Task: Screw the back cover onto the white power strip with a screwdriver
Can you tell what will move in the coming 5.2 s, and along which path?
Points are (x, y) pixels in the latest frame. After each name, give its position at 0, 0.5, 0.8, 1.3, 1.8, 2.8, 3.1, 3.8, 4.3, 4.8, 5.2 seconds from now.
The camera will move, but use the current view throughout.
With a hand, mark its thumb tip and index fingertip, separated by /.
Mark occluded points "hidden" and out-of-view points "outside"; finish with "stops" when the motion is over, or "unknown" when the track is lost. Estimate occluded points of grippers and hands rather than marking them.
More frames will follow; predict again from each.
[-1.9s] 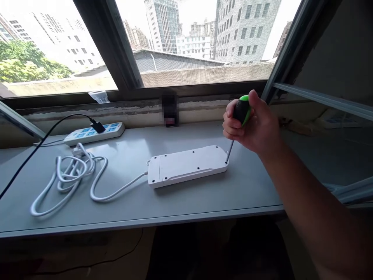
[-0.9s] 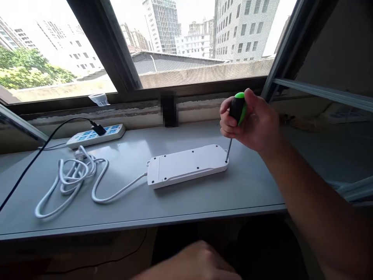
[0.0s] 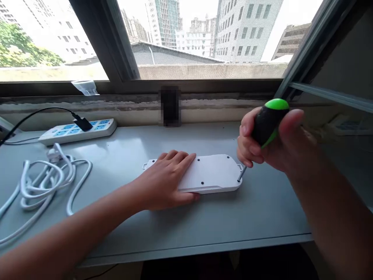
green and black screwdriver: (259, 140) (281, 118) (269, 117) (250, 120) (248, 124) (244, 129) (243, 129) (241, 134) (201, 132) (218, 133) (220, 134)
white power strip with back cover: (194, 173) (194, 173) (193, 173) (193, 173) (196, 180) (201, 187) stops
left hand: (197, 194)/(197, 160) (198, 194)/(196, 159) (198, 193)/(196, 159) (198, 195)/(196, 160) (200, 201)/(197, 166) (205, 212)/(206, 169) (205, 213)/(208, 171) (206, 214)/(207, 177) (206, 215)/(204, 176) (206, 215)/(205, 171) (206, 213)/(205, 168)
right hand: (302, 102)/(249, 137) (348, 49)/(285, 96) (314, 63)/(269, 100) (279, 87)/(248, 98) (253, 103)/(244, 98) (268, 96)/(261, 103) (261, 98)/(256, 104) (255, 103)/(253, 103) (191, 97)/(200, 106) (235, 72)/(213, 102) (223, 90)/(222, 101)

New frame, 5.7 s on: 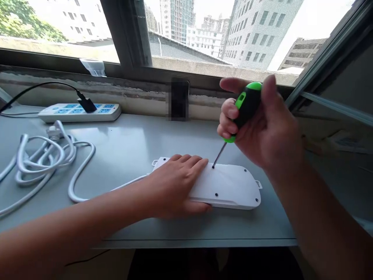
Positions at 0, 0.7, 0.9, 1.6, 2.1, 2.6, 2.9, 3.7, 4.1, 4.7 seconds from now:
left hand: (208, 209)/(208, 168) (197, 208)/(200, 170) stops
right hand: (278, 64)/(231, 88) (279, 67)/(241, 93) (262, 81)/(237, 97) (279, 68)/(248, 94) (290, 62)/(237, 95) (287, 68)/(231, 96) (295, 63)/(232, 95) (266, 80)/(245, 103) (262, 79)/(234, 103) (236, 95)/(224, 106)

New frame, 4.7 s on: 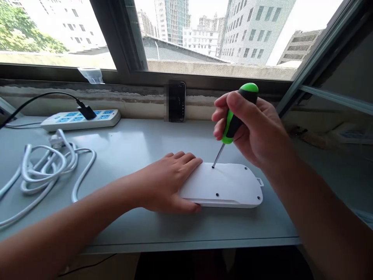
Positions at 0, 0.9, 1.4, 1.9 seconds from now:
green and black screwdriver: (233, 125) (238, 127) (248, 127) (247, 132)
right hand: (226, 95)/(217, 106) (242, 82)/(227, 115) (313, 35)/(243, 108) (301, 43)/(242, 116)

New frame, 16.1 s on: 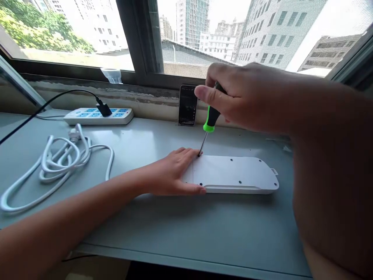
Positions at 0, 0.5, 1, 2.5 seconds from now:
right hand: (196, 94)/(211, 101) (195, 113)/(199, 105) unknown

